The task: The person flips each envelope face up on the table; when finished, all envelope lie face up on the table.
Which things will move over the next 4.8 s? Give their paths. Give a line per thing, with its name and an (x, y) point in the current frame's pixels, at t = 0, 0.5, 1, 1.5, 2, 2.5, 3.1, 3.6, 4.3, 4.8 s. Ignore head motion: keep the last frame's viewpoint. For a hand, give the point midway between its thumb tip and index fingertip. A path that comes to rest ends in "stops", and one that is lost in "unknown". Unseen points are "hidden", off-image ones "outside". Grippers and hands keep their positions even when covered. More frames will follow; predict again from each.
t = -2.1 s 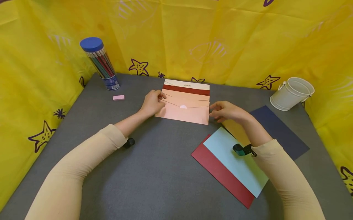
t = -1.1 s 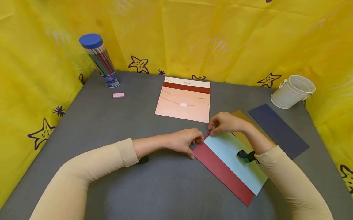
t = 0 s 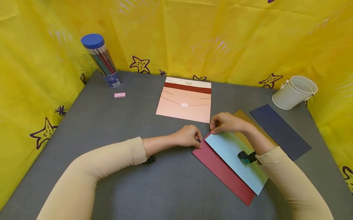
crimson red envelope: (222, 169) (216, 162) (208, 153) (193, 129) (179, 112) (184, 95) (191, 92) (186, 106) (183, 114) (182, 115)
left hand: (200, 146) (195, 140) (188, 131) (175, 106) (157, 93) (154, 84) (156, 88) (156, 98) (156, 106) (155, 107)
right hand: (211, 133) (212, 130) (208, 132) (205, 124) (203, 119) (214, 102) (222, 92) (215, 105) (209, 111) (207, 113)

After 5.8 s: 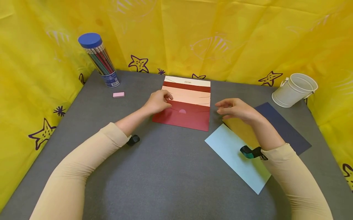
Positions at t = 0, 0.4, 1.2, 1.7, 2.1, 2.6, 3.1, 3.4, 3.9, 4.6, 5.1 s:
light blue envelope: (236, 157) (236, 157) (239, 156) (241, 157) (239, 155) (226, 141) (208, 119) (198, 108) (193, 101) (196, 98) (190, 104)
left hand: (170, 102) (199, 117) (214, 138) (214, 138) (212, 135) (207, 119) (182, 104) (169, 97) (162, 95) (160, 94) (160, 98)
right hand: (215, 109) (221, 120) (224, 131) (225, 132) (223, 126) (218, 114) (222, 110) (224, 104) (223, 105) (224, 103) (219, 107)

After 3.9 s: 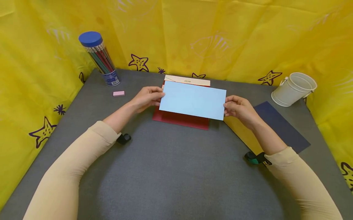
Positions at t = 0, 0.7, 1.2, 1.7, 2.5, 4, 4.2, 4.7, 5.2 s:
light blue envelope: (193, 100) (196, 96) (190, 102) (186, 110) (180, 122) stops
gold envelope: (247, 135) (247, 135) (247, 135) (247, 135) (247, 135) (247, 135) (247, 135) (247, 135) (259, 135)
left hand: (162, 94) (160, 92) (160, 96) (158, 97) (153, 110) (173, 101) (192, 101) (230, 112) (232, 120)
right hand: (223, 104) (224, 101) (218, 106) (215, 107) (208, 117) (228, 105) (235, 105) (245, 109) (247, 115)

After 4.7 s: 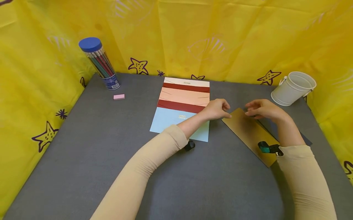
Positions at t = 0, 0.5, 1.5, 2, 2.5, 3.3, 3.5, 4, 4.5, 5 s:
gold envelope: (253, 135) (253, 135) (252, 131) (243, 120) (225, 106) (204, 98) (203, 95) (199, 99) (196, 107) (189, 117)
left hand: (229, 113) (232, 120) (230, 113) (223, 102) (199, 92) (174, 91) (170, 90) (167, 93) (165, 96) (161, 101)
right hand: (245, 109) (247, 115) (246, 112) (241, 104) (245, 104) (234, 101) (233, 99) (231, 97) (225, 101) (219, 109)

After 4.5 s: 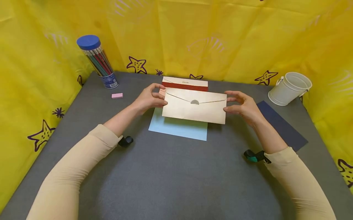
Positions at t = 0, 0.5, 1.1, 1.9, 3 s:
gold envelope: (195, 106) (188, 116) (179, 128) (177, 133) (177, 134)
left hand: (164, 95) (160, 100) (151, 110) (151, 116) (156, 109)
right hand: (224, 100) (217, 108) (210, 121) (206, 127) (207, 124)

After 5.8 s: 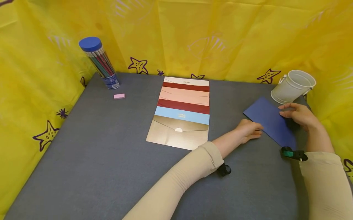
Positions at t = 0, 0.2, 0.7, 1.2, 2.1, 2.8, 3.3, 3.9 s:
navy blue envelope: (271, 122) (271, 121) (266, 117) (254, 115) (220, 92) (207, 100) (195, 110) (180, 132)
left hand: (262, 127) (260, 126) (247, 110) (232, 101) (189, 87) (174, 96) (164, 100) (153, 115)

